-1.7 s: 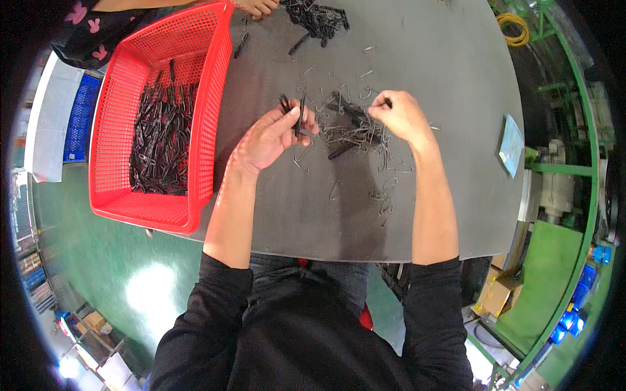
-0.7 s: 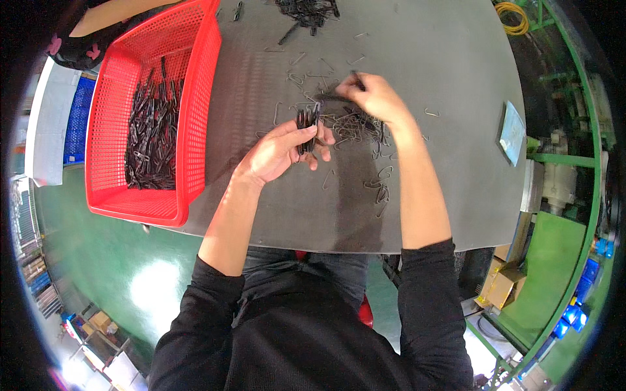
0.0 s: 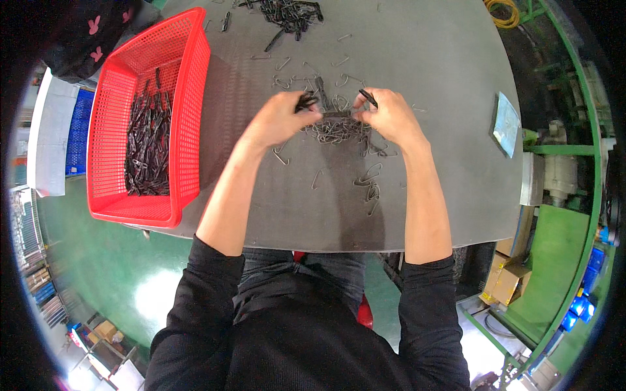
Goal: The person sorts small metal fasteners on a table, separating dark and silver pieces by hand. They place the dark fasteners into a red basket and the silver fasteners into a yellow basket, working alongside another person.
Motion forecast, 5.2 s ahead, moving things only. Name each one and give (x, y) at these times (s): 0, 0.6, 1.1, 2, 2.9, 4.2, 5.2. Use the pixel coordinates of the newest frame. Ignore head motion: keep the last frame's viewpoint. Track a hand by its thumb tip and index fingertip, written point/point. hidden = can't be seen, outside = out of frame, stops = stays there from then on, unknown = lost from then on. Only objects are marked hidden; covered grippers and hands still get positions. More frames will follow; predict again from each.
bunch of black fasteners: (306, 102) (178, 147) hidden hidden hidden hidden hidden
bunch of black fasteners: (368, 98) (332, 75) hidden hidden hidden hidden hidden
pile of black fasteners: (290, 15) (290, 15) (290, 15) (296, 29) (332, 37) stops
bunch of black fasteners: hidden hidden hidden hidden (263, 34) (286, 42) (305, 25)
bunch of black fasteners: hidden hidden hidden hidden (288, 5) (358, 16) (396, 44)
left hand: (317, 116)/(310, 110) (204, 138)/(195, 144) (117, 205)/(109, 199) (284, 25)/(283, 20) (269, 35)/(264, 31) (293, 46)/(285, 36) (312, 30)/(307, 26)
right hand: (358, 116)/(362, 108) (322, 93)/(334, 84) (120, 119)/(122, 81) (308, 20)/(307, 9) (295, 7)/(297, 3) (356, 15)/(363, 18) (398, 44)/(405, 47)

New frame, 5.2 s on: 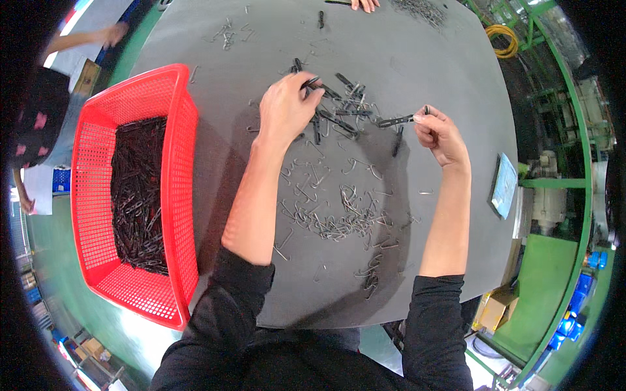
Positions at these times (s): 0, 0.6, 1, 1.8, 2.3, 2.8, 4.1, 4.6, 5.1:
bunch of black fasteners: (309, 86) (321, 84) (350, 106) (299, 134) (274, 84) (58, 237) hidden hidden hidden
bunch of black fasteners: (411, 118) (425, 147) (434, 159) (394, 132) (332, 104) (216, 93) hidden hidden hidden
bunch of black fasteners: hidden hidden hidden hidden hidden hidden (275, 134) (280, 119) (282, 121)
bunch of black fasteners: hidden hidden hidden hidden hidden hidden (354, 90) (397, 112) (365, 80)
left hand: (318, 94)/(312, 87) (333, 81)/(336, 87) (358, 119)/(345, 114) (309, 119)/(313, 119) (285, 81)/(276, 92) (56, 218)/(65, 209) (283, 141)/(275, 134) (290, 121)/(286, 124) (288, 122)/(288, 126)
right hand: (413, 119)/(420, 121) (431, 147)/(437, 150) (433, 160)/(439, 163) (386, 131)/(392, 134) (324, 115)/(341, 113) (178, 131)/(203, 112) (336, 90)/(344, 84) (389, 107)/(389, 107) (360, 91)/(365, 90)

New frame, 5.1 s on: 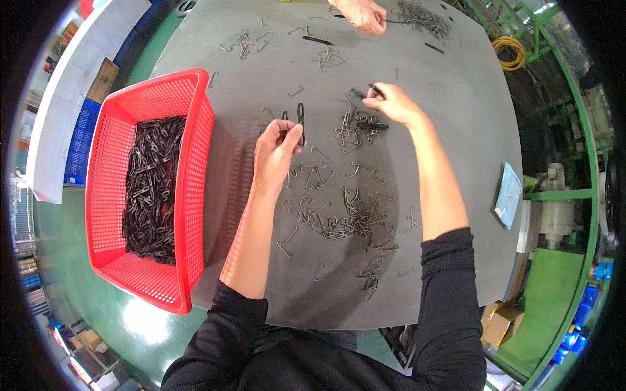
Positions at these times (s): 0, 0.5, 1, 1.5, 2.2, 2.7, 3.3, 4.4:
bunch of black fasteners: (294, 126) (285, 151) (126, 257) hidden hidden hidden hidden hidden
bunch of black fasteners: (373, 92) (376, 121) (379, 142) (342, 171) hidden hidden hidden hidden
left hand: (300, 127)/(300, 131) (291, 154)/(291, 155) (135, 244)/(134, 244) (139, 299)/(132, 294) (274, 232)/(256, 211) (278, 101)/(254, 87) (300, 28)/(292, 19) (344, 32)/(344, 23)
right hand: (369, 102)/(373, 102) (370, 132)/(377, 125) (375, 151)/(384, 143) (303, 173)/(315, 164) (427, 201)/(450, 193) (430, 166)/(445, 155) (441, 170)/(452, 165) (461, 48)/(471, 51)

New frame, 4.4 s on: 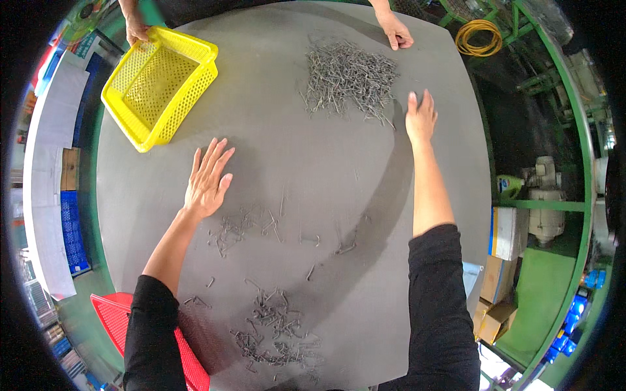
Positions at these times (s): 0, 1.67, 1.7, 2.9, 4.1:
pile of silver wire hooks: (350, 78) (280, 210) (280, 210) (282, 210) (296, 349)
left hand: (232, 174)/(231, 148) (226, 172)/(222, 145) (226, 172)/(222, 146) (228, 173)/(223, 145) (211, 307)/(204, 295)
right hand: (410, 97)/(426, 91) (271, 184)/(252, 159) (287, 164)/(272, 137) (397, 81)/(397, 71) (355, 313)/(362, 297)

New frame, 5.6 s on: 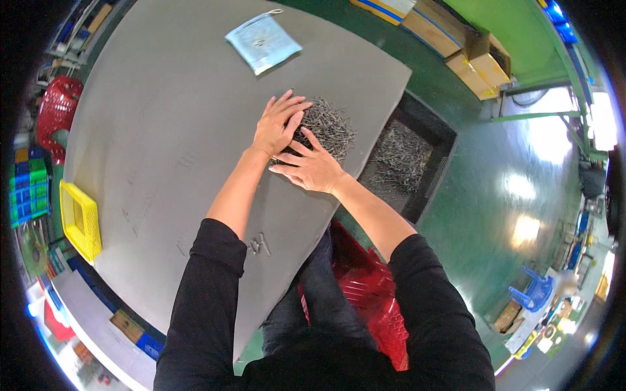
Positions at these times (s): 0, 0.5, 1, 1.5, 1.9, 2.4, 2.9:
pile of silver wire hooks: (321, 132) (393, 162) (393, 162) hidden hidden hidden hidden
small cluster of silver wire hooks: (258, 245) (258, 245) (258, 245) (258, 245) (258, 245) (244, 247) (259, 247)
left hand: (302, 114)/(309, 105) (401, 169)/(404, 159) (151, 221)/(139, 217) (143, 237)/(134, 238) (142, 236)/(133, 236) (224, 235)/(212, 219) (221, 286)/(212, 274)
right hand: (288, 177)/(274, 169) (383, 199)/(378, 188) (268, 148)/(277, 125) (120, 151)/(115, 135) (176, 242)/(159, 238) (232, 233)/(211, 216) (261, 292)/(239, 286)

